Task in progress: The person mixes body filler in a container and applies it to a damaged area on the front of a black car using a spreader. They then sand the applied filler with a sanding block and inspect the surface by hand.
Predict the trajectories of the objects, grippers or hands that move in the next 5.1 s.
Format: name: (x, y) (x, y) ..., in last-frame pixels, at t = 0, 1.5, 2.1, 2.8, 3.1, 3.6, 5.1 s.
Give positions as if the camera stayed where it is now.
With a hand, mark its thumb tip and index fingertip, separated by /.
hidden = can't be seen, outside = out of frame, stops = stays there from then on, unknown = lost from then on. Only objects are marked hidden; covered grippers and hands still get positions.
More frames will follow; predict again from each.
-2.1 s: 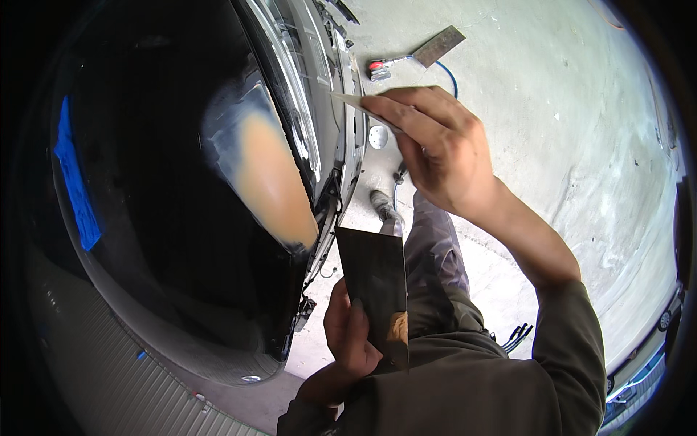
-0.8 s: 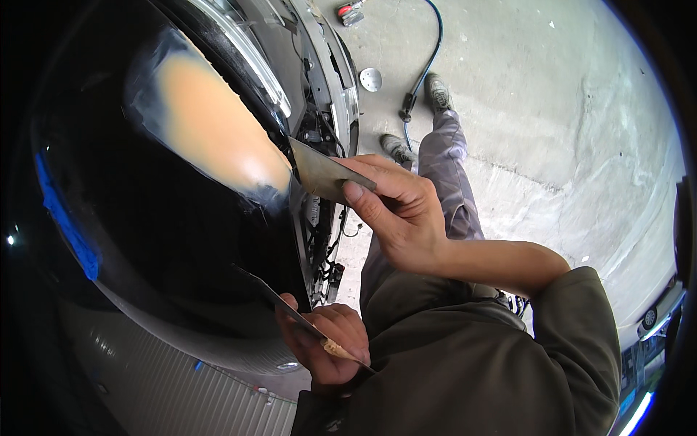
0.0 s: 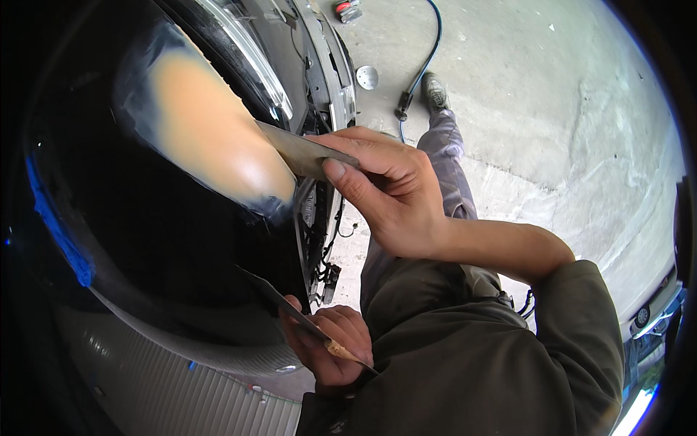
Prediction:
dark metal scraper plate: (303, 318) (340, 262) (370, 233) (305, 325) (305, 323) (305, 313) (254, 257)
cream plastic spreader: (307, 155) (345, 18) (437, 211) (320, 183) (312, 175) (278, 117) outside
left hand: (295, 342)/(278, 282) (338, 286)/(302, 244) (342, 264)/(346, 205) (305, 338)/(297, 294) (298, 331)/(298, 294) (283, 332)/(305, 284) (271, 322)/(192, 281)
right hand: (328, 167)/(306, 148) outside (465, 217)/(452, 208) (347, 206)/(326, 181) (340, 196)/(318, 173) (305, 136)/(281, 111) outside

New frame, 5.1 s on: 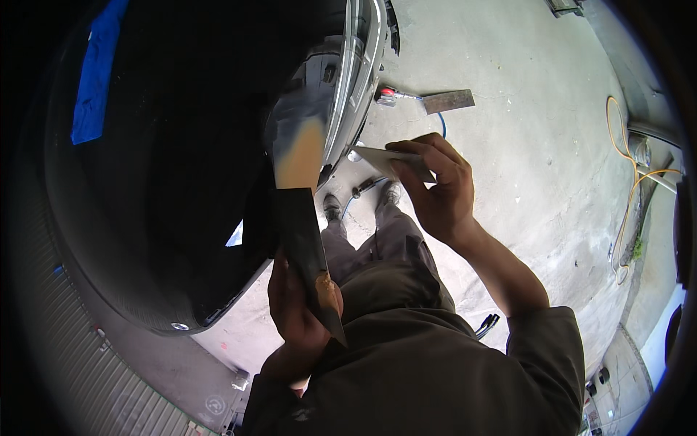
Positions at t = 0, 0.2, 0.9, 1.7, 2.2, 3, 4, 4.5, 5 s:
dark metal scraper plate: (306, 256) (313, 275) (312, 291) (381, 348) (416, 350) (539, 306) (655, 161) (660, 155) (655, 161)
cream plastic spreader: (390, 162) (304, 116) (371, 197) (408, 340) (451, 366) (558, 349) (654, 147) (662, 136) (651, 153)
left hand: (292, 285)/(258, 245) (313, 292)/(290, 267) (307, 308)/(301, 278) (368, 348)/(384, 333) (402, 359)/(411, 345) (532, 304)/(534, 301) (650, 173)/(650, 157) (657, 159)/(655, 146) (656, 158)/(651, 146)
right hand: (391, 164)/(386, 135) (332, 141)/(308, 124) (374, 203)/(359, 187) (411, 342)/(423, 322) (456, 365)/(458, 345) (553, 356)/(559, 354) (654, 149)/(654, 143) unknown

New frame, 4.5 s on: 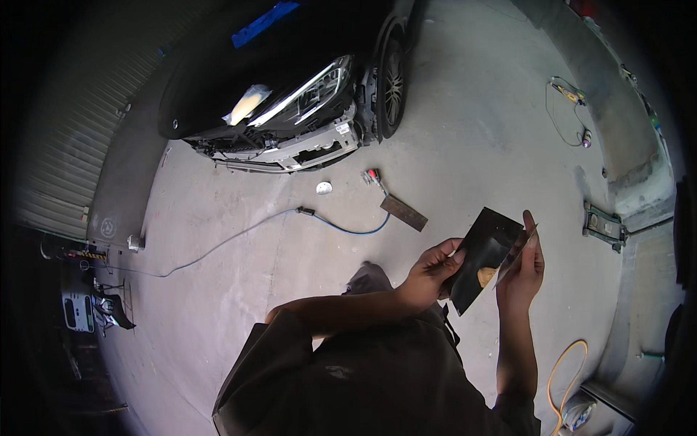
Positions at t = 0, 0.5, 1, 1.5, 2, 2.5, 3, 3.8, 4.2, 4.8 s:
dark metal scraper plate: (482, 259) (471, 269) (473, 283) (521, 389) (559, 424) outside hidden hidden hidden hidden
cream plastic spreader: (518, 251) (494, 285) (447, 340) (551, 397) outside outside hidden hidden hidden hidden
left hand: (459, 248)/(476, 243) (464, 253)/(477, 251) (473, 268)/(476, 273) (529, 386)/(524, 396) (565, 417)/(558, 422) outside unknown
right hand: (521, 241)/(514, 218) (499, 281)/(522, 268) (457, 333)/(476, 322) (555, 404)/(572, 393) outside outside unknown

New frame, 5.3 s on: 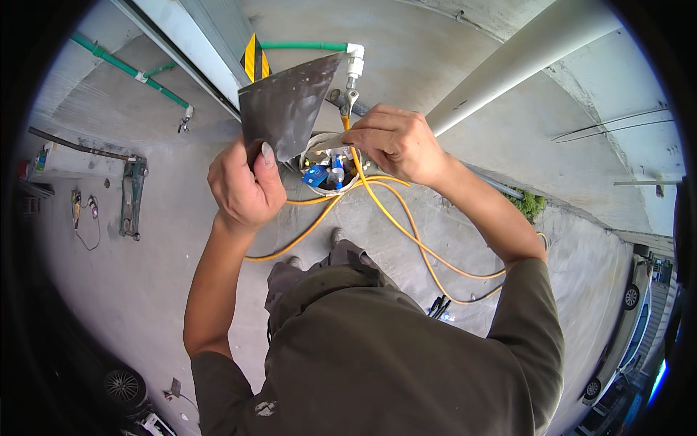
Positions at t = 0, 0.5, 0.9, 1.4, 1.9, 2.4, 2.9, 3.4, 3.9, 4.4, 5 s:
dark metal scraper plate: (283, 107) (232, 200) (233, 226) (222, 339) (197, 368) (214, 360) (204, 319) (207, 311) (201, 327) (244, 317) (244, 331)
cream plastic spreader: (338, 142) (331, 83) (259, 255) (229, 315) (225, 362) (207, 310) (240, 316) (245, 312) (242, 315) (225, 251) (262, 255)
left hand: (268, 148)/(255, 129) (227, 219)/(220, 204) (224, 253)/(234, 237) (204, 344)/(210, 328) (193, 376)/(187, 361) (222, 387)/(194, 333) (194, 346)/(181, 292) (191, 334)/(180, 285) (198, 353)/(171, 306) (225, 354)/(211, 297) (220, 353)/(226, 297)
right hand: (362, 145)/(350, 138) (353, 86)/(345, 80) (297, 259)/(264, 268) (213, 302)/(219, 297) (220, 365)/(214, 346) (202, 315)/(197, 292) (237, 321)/(231, 294) (240, 317)/(231, 288) (237, 322)/(232, 296) (227, 261)/(215, 236) (256, 273)/(247, 247)

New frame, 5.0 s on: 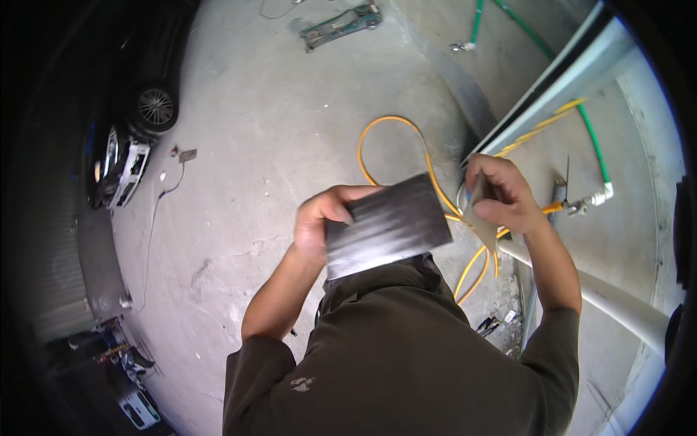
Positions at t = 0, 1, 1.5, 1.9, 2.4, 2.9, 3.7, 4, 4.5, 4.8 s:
dark metal scraper plate: (387, 226) (339, 249) (265, 290) (222, 313) (230, 315) (258, 293) (251, 280) (252, 274) (264, 274) (295, 293)
cream plastic spreader: (480, 213) (344, 178) (282, 282) (227, 290) (262, 317) (306, 289) (301, 283) (295, 279) (319, 278) (300, 270)
left hand: (346, 210)/(405, 187) (311, 228)/(329, 198) (275, 249)/(301, 235) (216, 313)/(215, 305) (226, 315)/(219, 308) (256, 292)/(243, 284) (245, 277)/(235, 268) (234, 275)/(237, 262) (266, 272)/(257, 261) (277, 282)/(288, 264)
right hand: (467, 216)/(471, 191) (339, 158)/(336, 146) (269, 275)/(264, 251) (235, 301)/(227, 285) (266, 325)/(252, 311) (305, 295)/(320, 293) (300, 292)/(288, 278) (288, 288)/(283, 279) (321, 291)/(330, 273) (306, 282)/(295, 269)

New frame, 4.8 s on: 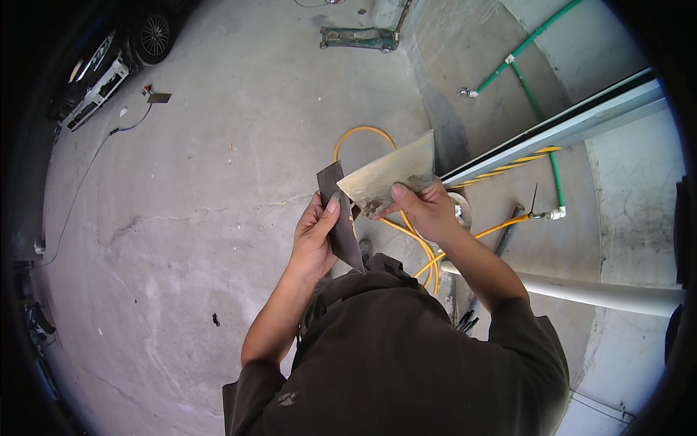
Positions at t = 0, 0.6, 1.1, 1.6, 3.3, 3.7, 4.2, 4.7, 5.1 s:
dark metal scraper plate: (340, 218) (330, 210) (337, 205) (330, 189) (442, 233) (423, 203) (455, 210) (466, 189) (465, 194)
cream plastic spreader: (390, 177) (385, 223) (386, 222) (411, 204) (472, 194) (446, 255) (485, 197) (481, 232) (497, 221)
left hand: (328, 198)/(338, 185) (320, 197)/(341, 183) (331, 196)/(351, 181) (327, 177)/(328, 151) (439, 204)/(429, 188) (432, 195)/(432, 177) (464, 202)/(459, 185) (475, 173)/(471, 169) (477, 179)/(468, 162)
right hand: (395, 189)/(378, 178) (384, 229)/(374, 218) (390, 229)/(383, 218) (404, 227)/(398, 211) (472, 189)/(435, 163) (452, 230)/(448, 235) (486, 182)/(478, 193) (482, 220)/(492, 221) (507, 202)/(500, 217)

